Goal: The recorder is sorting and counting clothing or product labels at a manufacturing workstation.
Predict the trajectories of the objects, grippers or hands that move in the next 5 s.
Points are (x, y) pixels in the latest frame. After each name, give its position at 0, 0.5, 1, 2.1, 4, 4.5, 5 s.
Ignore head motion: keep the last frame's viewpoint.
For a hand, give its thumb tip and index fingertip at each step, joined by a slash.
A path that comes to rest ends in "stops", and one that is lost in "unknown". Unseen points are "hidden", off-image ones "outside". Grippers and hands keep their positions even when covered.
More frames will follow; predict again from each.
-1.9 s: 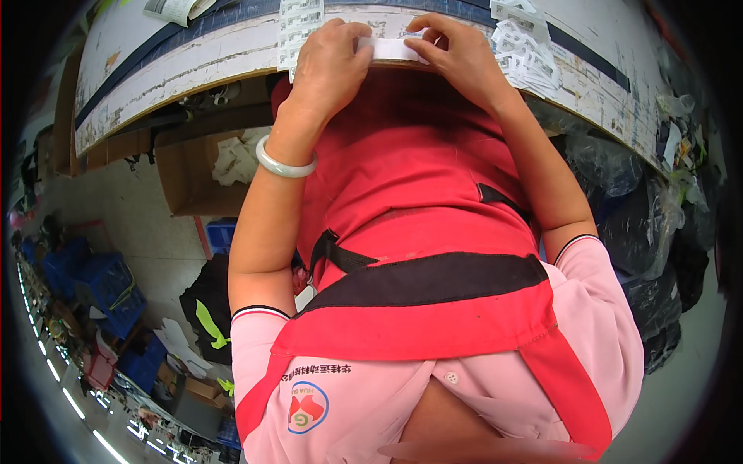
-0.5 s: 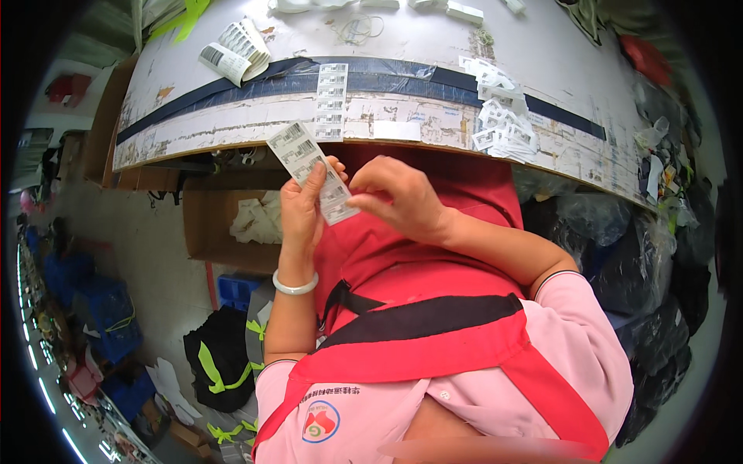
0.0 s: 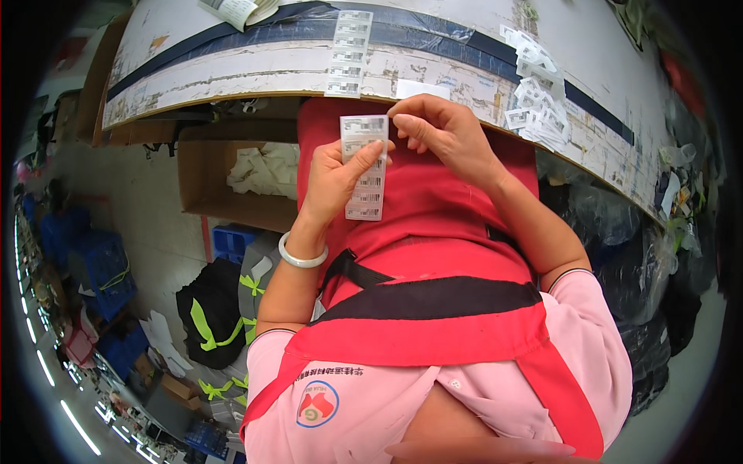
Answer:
barcode label backing strip: (365, 167) (376, 172) (382, 184) (386, 172) (379, 167) (398, 171) (374, 169)
small barcode label: hidden hidden (393, 147) (417, 90) (538, 130) hidden hidden
small barcode label: hidden hidden hidden (393, 138) (388, 134) (402, 140) (413, 106)
left hand: (375, 144)/(384, 143) (390, 138)/(396, 139) (401, 156)/(401, 141) (379, 134)/(388, 136) (371, 131)/(383, 129) (393, 142)/(399, 145) (364, 116)/(377, 129)
right hand: (401, 124)/(394, 122) (411, 131)/(403, 135) (410, 151)/(403, 156) (433, 85)/(432, 86) (549, 126)/(556, 127) (421, 138)/(418, 140) (432, 107)/(430, 105)

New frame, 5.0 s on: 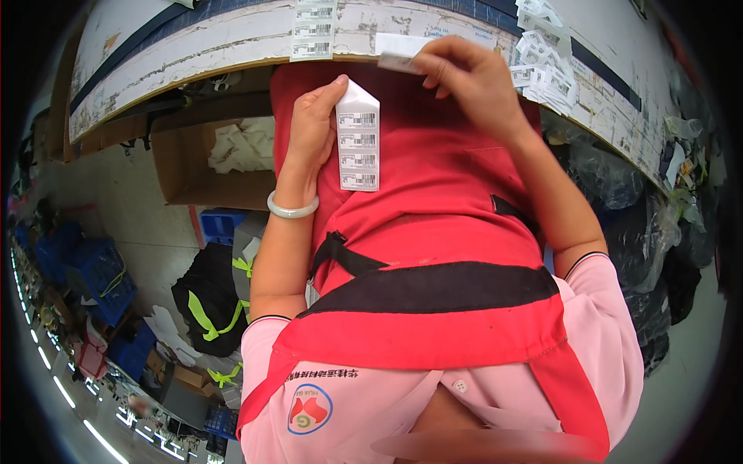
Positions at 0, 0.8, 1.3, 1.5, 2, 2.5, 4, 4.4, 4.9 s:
small barcode label: (399, 64) (402, 44) (401, 45) (398, 46) (541, 57) hidden hidden hidden hidden
small barcode label: (359, 119) (363, 121) (364, 122) (363, 122) (348, 127) (366, 120) (405, 40) stops
left hand: (341, 79)/(358, 93) (347, 80)/(364, 91) (347, 81)/(363, 92) (347, 81)/(363, 92) (328, 82)/(350, 87) (334, 78)/(355, 82) (367, 98)/(379, 104) stops
right hand: (423, 63)/(419, 62) (423, 37)/(425, 45) (420, 38)/(422, 46) (418, 39)/(423, 48) (552, 66)/(552, 70) (462, 97)/(460, 90) (424, 35)/(424, 37) stops

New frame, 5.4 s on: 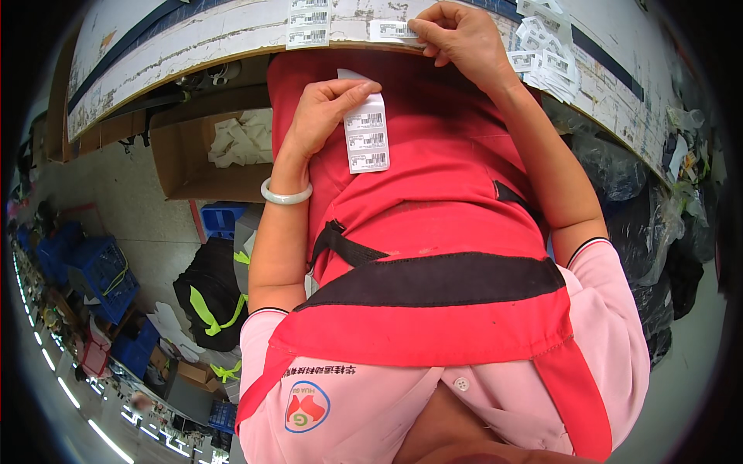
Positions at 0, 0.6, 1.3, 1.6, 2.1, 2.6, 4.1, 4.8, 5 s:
barcode label backing strip: (366, 122) (364, 121) (357, 121) (382, 116) (379, 112) (369, 119) (370, 117) (379, 105) (369, 95)
small barcode label: (396, 29) (393, 30) (545, 77) hidden hidden hidden hidden hidden hidden
small barcode label: (366, 121) (364, 120) (358, 114) (383, 113) (374, 106) (400, 31) (418, 34) hidden hidden
small barcode label: hidden hidden hidden hidden hidden (377, 136) (377, 132) (395, 120) (384, 101)
small barcode label: hidden hidden hidden hidden hidden (384, 155) (384, 152) (407, 137) (393, 125)
left hand: (368, 89)/(377, 89) (366, 87)/(376, 89) (345, 105)/(355, 88) (373, 101)/(381, 86) (382, 108)/(389, 101) (365, 84)/(378, 98) (360, 86)/(374, 93) (372, 108)/(380, 93) (379, 107)/(384, 94)
right hand: (418, 22)/(421, 30) (416, 24)/(421, 32) (554, 68)/(561, 69) (475, 84)/(476, 78) (403, 93)/(400, 89) (423, 23)/(420, 26) (447, 29)/(442, 30) (472, 90)/(471, 82) (413, 114)/(412, 117)

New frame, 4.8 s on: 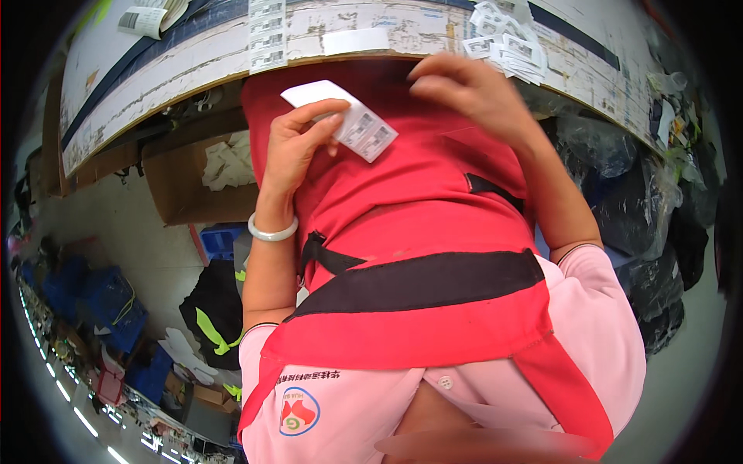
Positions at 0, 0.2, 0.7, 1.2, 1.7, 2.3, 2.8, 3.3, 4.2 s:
barcode label backing strip: (344, 115) (333, 107) (323, 113) (329, 126) (330, 127) (331, 123) (338, 108) (334, 94) (333, 116)
small barcode label: (361, 126) (346, 110) (356, 74) (349, 40) (349, 41) (359, 37) (514, 63) hidden hidden
small barcode label: (375, 142) (359, 132) (350, 145) (342, 158) (342, 158) (346, 152) (351, 128) (349, 112) (352, 40)
left hand: (336, 119)/(343, 103) (342, 116)/(347, 103) (311, 100)/(336, 119) (321, 100)/(338, 117) (322, 101)/(338, 116) (323, 100)/(339, 113) (330, 118)/(336, 102) (341, 112)/(353, 103) (316, 97)/(347, 114)
right hand: (430, 85)/(430, 77) (375, 118)/(376, 121) (376, 67)/(375, 69) (368, 27)/(371, 34) (368, 29)/(372, 37) (383, 25)/(384, 33) (522, 53)/(535, 50) (370, 110)/(372, 114) (370, 28)/(373, 35)

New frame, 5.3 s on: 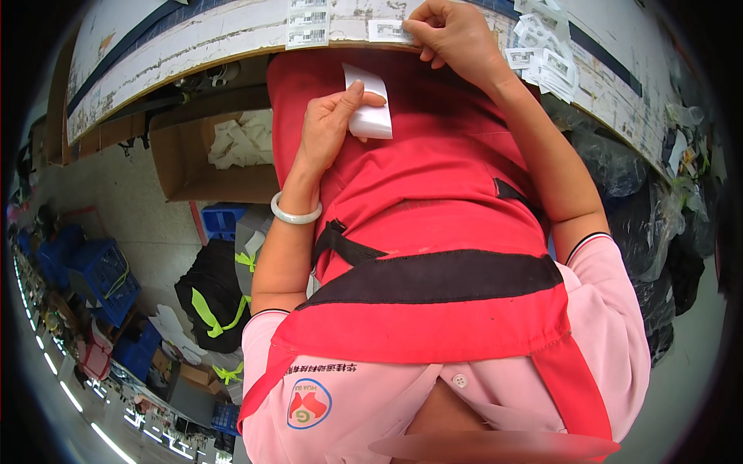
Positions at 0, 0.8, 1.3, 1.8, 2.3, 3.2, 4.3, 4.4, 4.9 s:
barcode label backing strip: (308, 21) (308, 21) (308, 21) (299, 37) (342, 121) (352, 144) (370, 135) (375, 130) (375, 131)
small barcode label: (391, 30) (543, 75) hidden hidden hidden hidden hidden hidden hidden
small barcode label: hidden hidden hidden hidden (340, 69) (348, 86) (374, 80) (382, 77) (374, 71)
left hand: (358, 83)/(380, 103) (354, 94)/(366, 90) (249, 137)/(243, 129) (275, 92)/(303, 94) (350, 92)/(353, 84) (361, 89)/(366, 87) (385, 90)/(385, 86) (386, 84)/(390, 84) (368, 84)/(377, 86)
right hand: (410, 21)/(413, 29) (554, 67)/(563, 66) (349, 51)/(344, 18) (332, 70)/(324, 63) (364, 80)/(369, 81) (385, 77)/(375, 84) (398, 71)/(392, 79) (399, 70)/(396, 77) (409, 40)/(406, 47)

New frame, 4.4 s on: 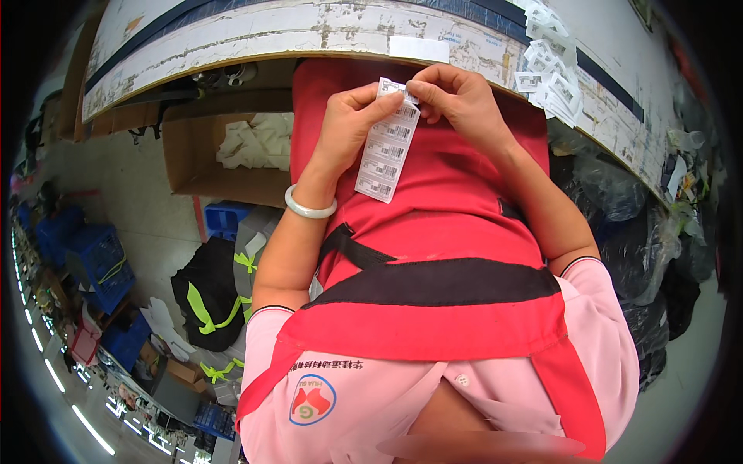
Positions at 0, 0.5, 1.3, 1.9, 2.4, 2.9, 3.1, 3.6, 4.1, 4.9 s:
barcode label backing strip: (388, 140) (388, 142) (382, 136) (382, 136) (382, 136) (381, 136) (379, 137) (378, 137) (383, 141) (370, 138)
small barcode label: (397, 92) (390, 86) (411, 46) (412, 46) (410, 46) (412, 47) (445, 48) (544, 97) hidden hidden
small barcode label: hidden (395, 106) (390, 100) (391, 99) (390, 100) (389, 99) (390, 98) (387, 99) (390, 105) (455, 51)
left hand: (400, 98)/(404, 99) (384, 96)/(392, 100) (375, 92)/(383, 96) (375, 93)/(381, 96) (373, 92)/(381, 94) (373, 93)/(382, 93) (372, 93)/(381, 94) (369, 94)/(378, 92) (382, 95)/(387, 100) (358, 81)/(371, 94)
right hand: (414, 85)/(410, 92) (425, 59)/(422, 65) (431, 39)/(429, 41) (430, 39)/(430, 44) (430, 40)/(433, 49) (427, 39)/(428, 43) (471, 45)/(464, 50) (557, 87)/(580, 81) (409, 105)/(409, 102) (461, 34)/(459, 12)

